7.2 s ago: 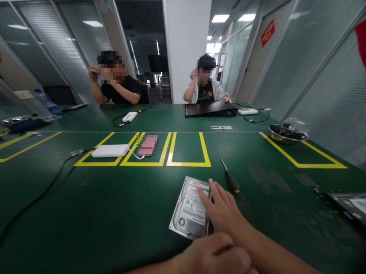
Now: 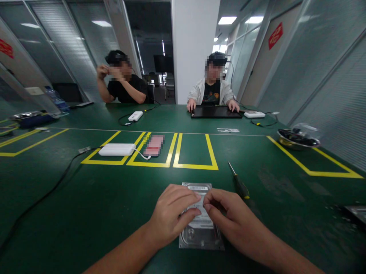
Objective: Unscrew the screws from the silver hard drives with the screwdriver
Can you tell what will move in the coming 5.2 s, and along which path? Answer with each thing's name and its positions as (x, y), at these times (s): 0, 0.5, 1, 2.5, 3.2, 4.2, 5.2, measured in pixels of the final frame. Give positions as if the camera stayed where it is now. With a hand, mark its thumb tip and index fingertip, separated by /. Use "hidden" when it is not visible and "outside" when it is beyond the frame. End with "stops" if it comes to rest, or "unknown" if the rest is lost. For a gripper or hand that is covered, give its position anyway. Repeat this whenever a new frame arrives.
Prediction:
silver hard drive: (200, 215) (200, 215) (200, 215) (200, 215) (199, 215) (200, 220) (202, 223)
green and yellow screwdriver: (240, 185) (240, 185) (240, 185) (235, 196) (206, 209) (209, 216) (210, 218)
left hand: (198, 210)/(202, 199) (198, 211)/(206, 208) (192, 204)/(195, 205) (186, 189)/(186, 193) (184, 185)/(184, 185) (183, 185)/(182, 185) (187, 188)/(186, 188)
right hand: (206, 205)/(207, 214) (201, 205)/(201, 217) (210, 204)/(217, 216) (228, 200)/(222, 193) (200, 251)/(194, 223) (201, 263)/(197, 228) (203, 265)/(199, 233)

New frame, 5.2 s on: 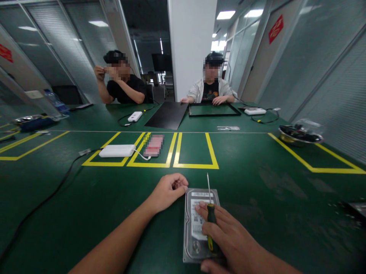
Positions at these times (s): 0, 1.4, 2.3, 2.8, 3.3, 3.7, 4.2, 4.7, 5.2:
right hand: (204, 266)/(200, 234) (205, 270)/(200, 237) (205, 271)/(198, 236) (207, 271)/(197, 236) outside/(198, 234) outside/(202, 233) outside/(203, 235) outside/(202, 232) (213, 272)/(203, 225)

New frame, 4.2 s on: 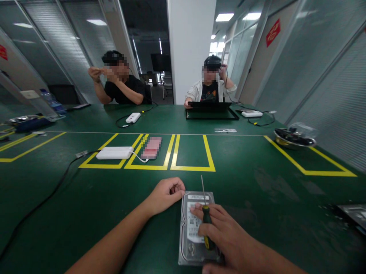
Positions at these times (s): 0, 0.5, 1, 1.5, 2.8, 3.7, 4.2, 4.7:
green and yellow screwdriver: (206, 218) (207, 218) (210, 218) (219, 212) (196, 169) (193, 174) stops
right hand: outside/(198, 238) outside/(197, 234) (207, 273)/(198, 228) (219, 229)/(206, 215) (197, 171)/(199, 155) (192, 177)/(193, 163) (193, 176)/(190, 164) (195, 175)/(192, 162)

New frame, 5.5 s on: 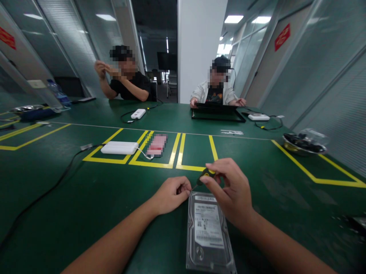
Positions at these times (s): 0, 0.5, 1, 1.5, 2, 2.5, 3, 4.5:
green and yellow screwdriver: (204, 177) (201, 174) (197, 173) (195, 174) (192, 174) (195, 174) (203, 169) (236, 192)
left hand: (190, 192)/(189, 193) (190, 193)/(189, 194) (189, 193)/(188, 193) (189, 193)/(189, 193) (189, 193)/(188, 193) (189, 193)/(189, 193) (188, 194)/(190, 194) outside/(235, 243)
right hand: (205, 177)/(205, 167) (207, 174)/(200, 163) (205, 174)/(198, 163) (197, 178)/(193, 164) (199, 174)/(189, 164) (197, 175)/(193, 163) (207, 166)/(207, 155) (235, 198)/(233, 193)

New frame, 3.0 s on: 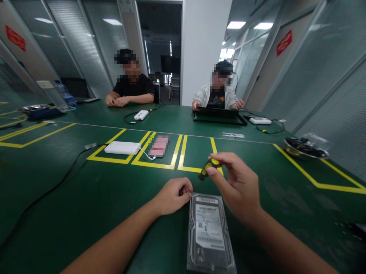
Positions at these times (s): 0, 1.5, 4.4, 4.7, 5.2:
green and yellow screwdriver: (207, 169) (237, 194) stops
left hand: (190, 195)/(191, 195) outside/(236, 245) outside/(235, 237) outside/(235, 238) outside/(234, 246)
right hand: (210, 167)/(210, 156) (236, 201)/(234, 195) (323, 213)/(320, 210) (261, 204)/(258, 205) (224, 209)/(221, 213)

